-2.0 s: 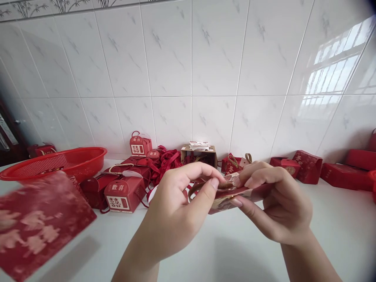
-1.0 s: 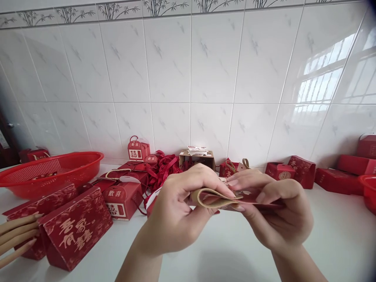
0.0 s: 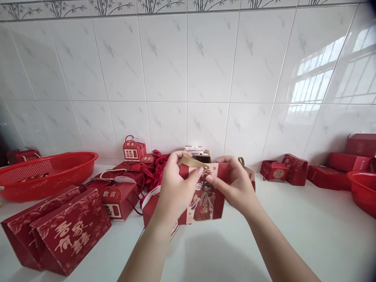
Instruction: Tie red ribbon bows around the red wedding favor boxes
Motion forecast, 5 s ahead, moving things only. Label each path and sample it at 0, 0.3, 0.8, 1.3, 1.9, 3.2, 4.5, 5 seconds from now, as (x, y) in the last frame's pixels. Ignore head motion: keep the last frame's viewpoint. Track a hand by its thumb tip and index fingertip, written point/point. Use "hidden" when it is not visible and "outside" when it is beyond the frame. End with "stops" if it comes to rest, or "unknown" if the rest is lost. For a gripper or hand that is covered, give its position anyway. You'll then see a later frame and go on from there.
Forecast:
illustrated red triangular box with gold handle: (204, 194) (213, 177) (212, 183) stops
red strap with flower end: hidden hidden hidden hidden hidden (206, 182) (203, 197) hidden
red strap with flower end: hidden hidden hidden hidden hidden (209, 198) (202, 264) (202, 264)
left hand: (203, 167)/(192, 157) (187, 158)/(171, 145) (143, 152)/(122, 138) (120, 152)/(107, 137) (125, 151)/(119, 141) (203, 172)/(207, 174) (203, 176)/(203, 187) (99, 195)/(97, 195)
right hand: (209, 177)/(216, 168) (220, 168)/(225, 165) (201, 175)/(199, 174) (191, 189)/(188, 189) (196, 183)/(198, 180) (216, 160)/(216, 178) (209, 187)/(203, 196) (218, 206)/(207, 217)

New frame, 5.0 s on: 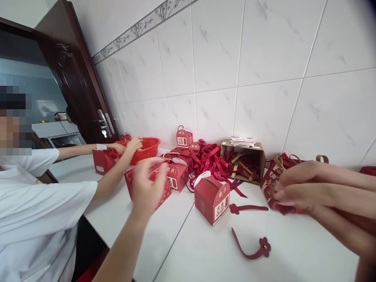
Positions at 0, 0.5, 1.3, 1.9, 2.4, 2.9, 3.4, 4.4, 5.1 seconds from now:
red triangular box with gold lettering: (159, 190) (180, 172) (309, 185) (313, 182) (288, 206) (317, 202) (322, 194) (303, 212) (287, 198)
red strap with flower end: hidden hidden (342, 172) (302, 172) (270, 171) (284, 189) (309, 199) (303, 188) (291, 169)
left hand: (169, 166)/(167, 165) (174, 155)/(171, 155) (297, 152)/(307, 154) (302, 176)/(279, 137) (258, 155)/(248, 131) (304, 180)/(313, 185) (308, 188)/(350, 191) (281, 182)/(330, 146) (280, 172)/(289, 131)

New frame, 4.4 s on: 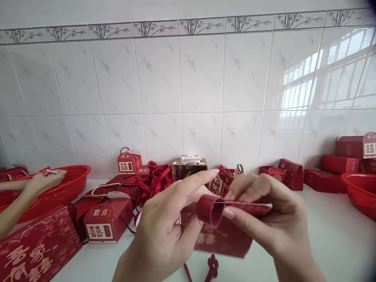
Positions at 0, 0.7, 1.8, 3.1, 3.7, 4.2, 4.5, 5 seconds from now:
red triangular box with gold lettering: (226, 226) (220, 214) (249, 243) stops
red triangular box with gold lettering: (36, 249) (36, 249) (36, 249) (36, 249) (36, 249) hidden hidden (240, 200)
red strap with flower end: (210, 210) (209, 191) (245, 207) hidden hidden hidden hidden hidden
red strap with flower end: (210, 271) (210, 271) outside (251, 275) (234, 277) outside (236, 272) (211, 262)
left hand: (204, 205)/(218, 173) (208, 193)/(207, 159) (166, 170)/(143, 141) (237, 236)/(246, 251) (116, 205)/(85, 188) unknown
right hand: (225, 208)/(242, 209) (221, 191)/(216, 194) (195, 270)/(208, 256) (250, 258)/(265, 278) (248, 229)/(250, 246) (281, 274)/outside (279, 229)/(277, 247) (242, 207)/(242, 212)

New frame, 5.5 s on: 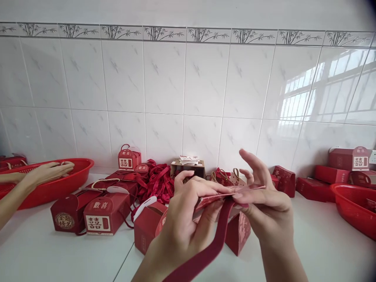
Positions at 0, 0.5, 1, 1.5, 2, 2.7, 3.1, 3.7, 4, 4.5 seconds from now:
red triangular box with gold lettering: (226, 197) (226, 198) (233, 209) (233, 207) (230, 206) (226, 207) (234, 222) (232, 205) (216, 206) (204, 209)
red strap with flower end: (214, 244) (188, 192) (210, 208) (208, 213) (210, 208) (224, 239) (241, 255) (236, 240) (213, 200) (202, 179)
left hand: (219, 203)/(224, 203) (206, 200)/(212, 182) (200, 197)/(218, 200) (206, 199)/(208, 201) (211, 195)/(212, 198) (231, 242)/(228, 211) (237, 249)/(253, 227) (225, 231)/(234, 212) (208, 204)/(208, 185) (204, 187)/(195, 169)
right hand: (235, 199)/(239, 196) (233, 189)/(243, 190) (226, 221)/(232, 215) (227, 221)/(232, 215) (218, 213)/(228, 209) (233, 223)/(233, 217) (253, 243)/(245, 234) (249, 227)/(246, 221) (220, 210)/(220, 197) (208, 195)/(215, 192)

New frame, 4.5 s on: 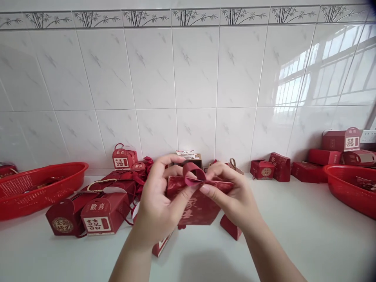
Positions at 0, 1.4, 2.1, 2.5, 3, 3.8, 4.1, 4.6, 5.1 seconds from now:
illustrated red triangular box with gold handle: hidden (216, 184) (214, 188) (215, 186) (216, 190) (220, 187) (222, 184) (228, 174) (217, 169)
red triangular box with gold lettering: (231, 226) (241, 209) (247, 176) (240, 182) (240, 182) (240, 182) (255, 173) (256, 171) (254, 170)
red triangular box with gold lettering: (199, 202) (207, 193) (203, 193) (204, 192) (204, 195) (207, 192) (212, 186) (212, 177) (208, 173)
red strap with flower end: hidden (253, 187) (249, 161) hidden hidden hidden hidden hidden (260, 157)
red strap with flower end: (193, 173) hidden hidden hidden hidden hidden hidden hidden (209, 156)
red triangular box with gold handle: hidden (225, 182) (226, 183) (227, 182) (224, 183) (229, 182) (233, 179) (229, 173) (225, 167)
red triangular box with gold handle and tag: hidden (235, 175) (238, 178) (236, 178) (238, 178) (239, 177) (246, 175) (243, 171) (241, 171)
left hand: (195, 180)/(185, 163) (210, 203)/(193, 183) (206, 198)/(197, 187) (206, 199)/(195, 189) (205, 203)/(195, 193) (208, 204)/(203, 192) (215, 199)/(212, 190) (213, 188)/(213, 183) (211, 185)/(213, 184)
right hand: (200, 189)/(207, 184) (254, 218)/(246, 204) (253, 178)/(253, 175) (222, 147)/(222, 144) unknown

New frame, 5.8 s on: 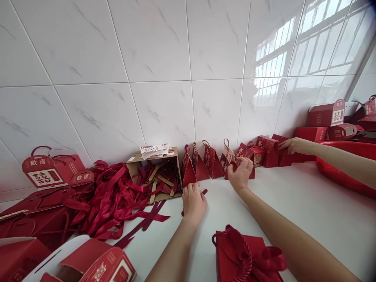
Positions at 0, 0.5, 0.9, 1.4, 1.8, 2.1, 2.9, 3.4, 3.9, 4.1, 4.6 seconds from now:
red triangular box with gold lettering: (246, 159) (237, 157) (241, 157) stops
square red box with ribbon bow: (244, 260) (244, 260) (244, 260) (244, 260) (244, 260) (244, 260) (244, 260) (244, 260) (244, 260) (244, 260) (236, 265)
left hand: (199, 194)/(200, 188) (199, 194)/(198, 185) (198, 193)/(195, 182) (198, 194)/(195, 182) (200, 195)/(195, 180) (200, 195)/(194, 180) (200, 195)/(198, 183) (203, 196)/(202, 185) (206, 207)/(202, 187) (206, 223)/(199, 199) (199, 253)/(192, 221)
right hand: (229, 165)/(234, 159) (238, 161)/(246, 155) (225, 168)/(226, 166) (211, 173)/(211, 170) (219, 167)/(222, 168) (215, 167)/(217, 172) (206, 177)/(206, 166) (204, 184)/(198, 174) (216, 186)/(216, 183) (239, 204)/(237, 208) outside/(237, 258)

